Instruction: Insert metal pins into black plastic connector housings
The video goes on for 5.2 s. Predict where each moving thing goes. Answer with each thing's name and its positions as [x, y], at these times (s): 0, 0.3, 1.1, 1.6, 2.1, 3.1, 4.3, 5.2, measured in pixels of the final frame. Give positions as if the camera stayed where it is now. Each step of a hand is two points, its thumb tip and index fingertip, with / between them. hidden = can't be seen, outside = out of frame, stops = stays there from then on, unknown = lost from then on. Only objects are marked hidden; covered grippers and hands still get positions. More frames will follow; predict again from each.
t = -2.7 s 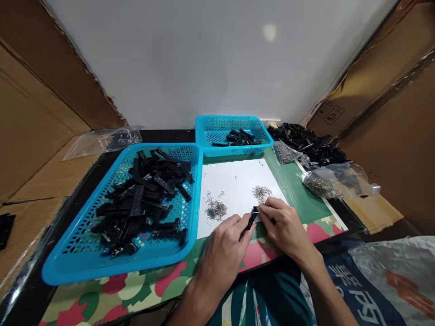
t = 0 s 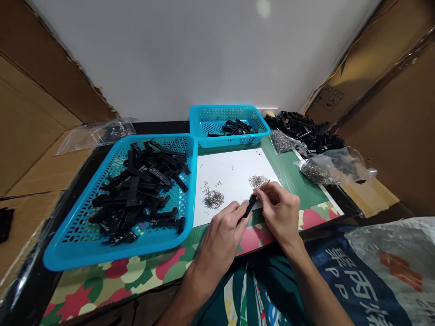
black plastic connector housing: [249, 206] [248, 208] [246, 207] [246, 208] [249, 208] [249, 208] [246, 207] [234, 189]
thin metal pick tool: [265, 184] [262, 187] [262, 198] [262, 198] [261, 202] [263, 202] [269, 182] [235, 164]
left hand: [248, 214]/[257, 207] [248, 214]/[257, 209] [246, 211]/[253, 207] [248, 212]/[254, 212] [249, 216]/[254, 211] [250, 215]/[255, 208] [248, 211]/[254, 207] [236, 210]/[244, 196]
right hand: [257, 189]/[258, 194] [255, 189]/[258, 195] [260, 197]/[259, 201] [261, 198]/[260, 207] [265, 202]/[264, 209] [266, 201]/[266, 211] [260, 187]/[263, 191] [233, 170]/[231, 172]

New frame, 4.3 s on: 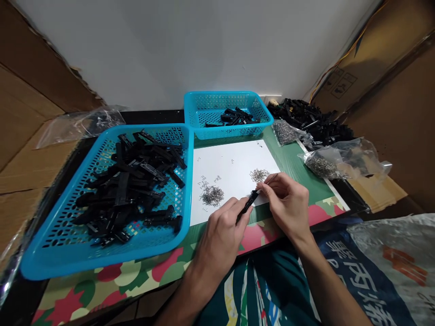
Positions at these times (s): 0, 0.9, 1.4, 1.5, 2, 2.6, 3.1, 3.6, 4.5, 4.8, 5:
black plastic connector housing: [247, 205] [234, 186] [226, 182] [230, 185] [259, 204] [250, 198] [236, 190] [242, 193] [240, 194] [242, 197] [246, 200]
thin metal pick tool: [273, 178] [235, 158] [235, 154] [235, 156] [233, 169] [221, 170] [228, 168] [248, 209] [261, 224] [260, 237] [265, 235]
left hand: [249, 209]/[256, 204] [236, 210]/[245, 194] [227, 203]/[238, 190] [230, 206]/[242, 195] [246, 230]/[265, 223] [245, 222]/[259, 215] [236, 215]/[247, 211] [241, 210]/[248, 214] [233, 215]/[234, 193] [236, 219]/[230, 192] [237, 219]/[235, 202]
right hand: [263, 184]/[266, 188] [233, 164]/[231, 166] [236, 160]/[233, 162] [236, 161]/[234, 164] [230, 177]/[230, 178] [223, 176]/[219, 178] [230, 178]/[231, 181] [248, 209]/[248, 194] [254, 210]/[248, 212] [259, 215]/[247, 221] [258, 215]/[249, 221]

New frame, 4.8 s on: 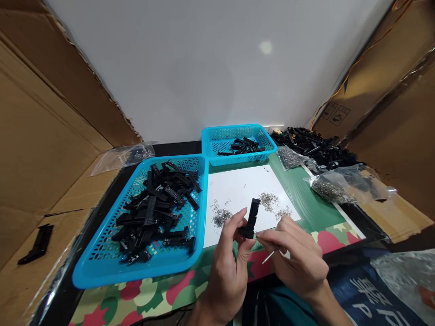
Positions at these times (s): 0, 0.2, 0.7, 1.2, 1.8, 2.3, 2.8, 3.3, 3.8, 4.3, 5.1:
black plastic connector housing: [252, 217] [256, 220] [258, 221] [259, 222] [256, 222] [248, 218] [246, 226] [247, 227] [263, 238] [246, 148] hidden
thin metal pick tool: [269, 256] [273, 254] [277, 246] [279, 243] [266, 236] [267, 200] [254, 205] [254, 210] [270, 212] [258, 195] [249, 181]
left hand: [248, 239]/[242, 212] [248, 239]/[246, 221] [250, 238]/[249, 237] [252, 238]/[248, 240] [252, 235]/[252, 229] [243, 229]/[243, 223] [244, 231]/[248, 232] [244, 231]/[248, 237] [251, 251]/[255, 238] [187, 207]/[189, 211] [181, 194]/[182, 207]
right hand: [268, 235]/[256, 239] [267, 235]/[258, 239] [264, 234]/[260, 240] [262, 236]/[259, 242] [267, 221]/[257, 230] [268, 208]/[254, 209] [246, 211]/[247, 219] [246, 215]/[249, 228] [271, 223]/[264, 226] [245, 144]/[248, 146] [243, 188]/[243, 188]

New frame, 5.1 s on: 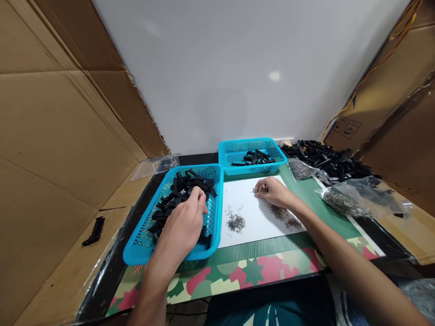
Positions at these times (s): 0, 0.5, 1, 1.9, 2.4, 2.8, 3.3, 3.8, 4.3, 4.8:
black plastic connector housing: [203, 197] [222, 192] [270, 205] [270, 224] [264, 226] [270, 227] [270, 224] [267, 221] [263, 221] [269, 223]
thin metal pick tool: [260, 188] [263, 183] [287, 183] [289, 204] [290, 216] [300, 215] [293, 209] [308, 233] [322, 232] [311, 234]
left hand: [203, 195]/[203, 207] [227, 205]/[222, 209] [266, 218]/[265, 221] [277, 221]/[279, 228] [276, 222]/[273, 233] [282, 220]/[276, 229] [285, 219]/[280, 225] [276, 213]/[274, 220] [263, 207]/[268, 218] [271, 228]/[276, 212]
right hand: [255, 195]/[255, 195] [258, 191]/[262, 195] [281, 190]/[282, 192] [278, 227]/[279, 226] [272, 231]/[277, 223] [277, 226]/[283, 224] [281, 224]/[283, 222] [275, 215]/[272, 217] [288, 218]/[288, 224] [285, 219]/[283, 223]

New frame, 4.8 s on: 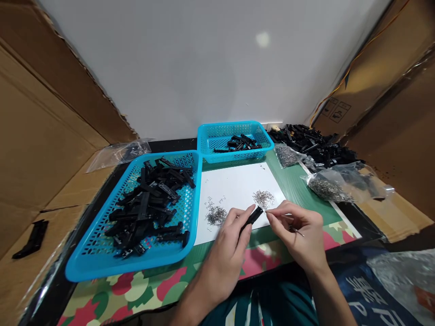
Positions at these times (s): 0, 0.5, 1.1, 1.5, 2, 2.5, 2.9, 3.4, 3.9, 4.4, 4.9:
thin metal pick tool: [295, 230] [271, 227] [269, 226] [267, 223] [264, 214] [278, 199] [271, 198] [268, 200] [264, 211] [264, 216] [266, 202]
left hand: [253, 225]/[259, 206] [251, 229]/[256, 219] [255, 226]/[255, 216] [258, 224]/[256, 219] [253, 225]/[253, 221] [253, 226]/[253, 217] [253, 227]/[254, 218] [253, 228]/[254, 219] [254, 227]/[254, 218] [254, 225]/[254, 219] [253, 225]/[254, 215]
right hand: [269, 214]/[266, 219] [262, 216]/[262, 222] [260, 214]/[261, 221] [260, 212]/[262, 219] [262, 215]/[257, 220] [266, 202]/[266, 201] [258, 203]/[264, 207] [263, 202]/[264, 205] [259, 214]/[258, 219] [259, 215]/[260, 223] [268, 205]/[259, 202]

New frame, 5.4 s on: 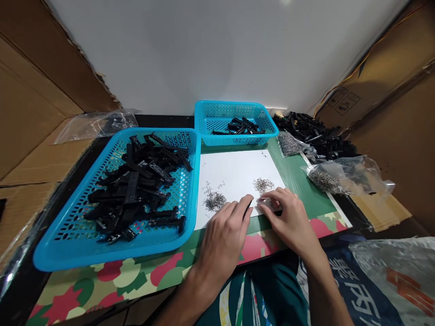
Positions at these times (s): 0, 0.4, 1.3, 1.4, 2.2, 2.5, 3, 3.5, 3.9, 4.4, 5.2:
black plastic connector housing: [247, 210] [246, 201] [243, 211] [242, 210] [250, 205] [249, 205] [249, 203] [248, 207] [249, 206] [246, 205] [240, 202]
thin metal pick tool: [265, 200] [264, 204] [263, 207] [262, 207] [263, 198] [260, 199] [264, 195] [271, 187] [267, 189] [266, 185] [226, 175]
left hand: [249, 210]/[255, 198] [249, 210]/[258, 208] [251, 211]/[255, 213] [250, 210]/[255, 211] [247, 216]/[253, 206] [247, 216]/[253, 206] [246, 215]/[252, 204] [247, 216]/[253, 205] [246, 218]/[254, 206] [244, 214]/[251, 208] [242, 213]/[250, 220]
right hand: [261, 202]/[259, 202] [259, 204]/[259, 211] [257, 208]/[254, 212] [256, 207]/[252, 211] [257, 200]/[255, 204] [256, 200]/[256, 206] [269, 195]/[256, 193] [257, 192]/[257, 197] [255, 195]/[253, 202] [256, 188]/[254, 194] [226, 184]/[225, 186]

